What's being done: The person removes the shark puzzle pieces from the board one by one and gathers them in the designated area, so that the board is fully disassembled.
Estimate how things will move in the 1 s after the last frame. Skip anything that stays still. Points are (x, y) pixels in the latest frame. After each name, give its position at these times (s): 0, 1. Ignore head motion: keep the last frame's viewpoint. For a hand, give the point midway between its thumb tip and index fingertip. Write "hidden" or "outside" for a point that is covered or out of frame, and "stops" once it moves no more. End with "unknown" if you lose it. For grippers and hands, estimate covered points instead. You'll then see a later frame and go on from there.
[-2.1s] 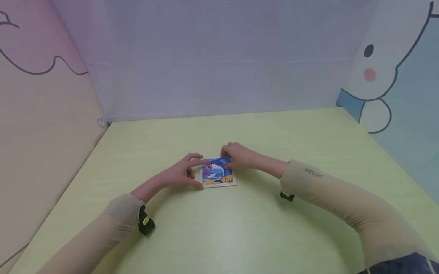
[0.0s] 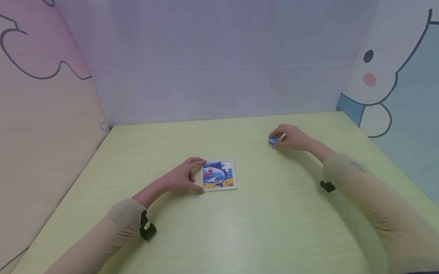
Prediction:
light blue corner puzzle piece: (273, 142) (289, 144)
right hand: (271, 141) (287, 143)

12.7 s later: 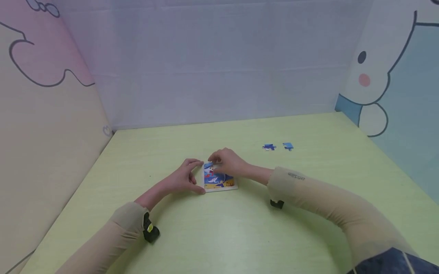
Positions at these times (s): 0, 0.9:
blue and white corner puzzle piece: (209, 166) (216, 158)
right hand: (209, 166) (216, 158)

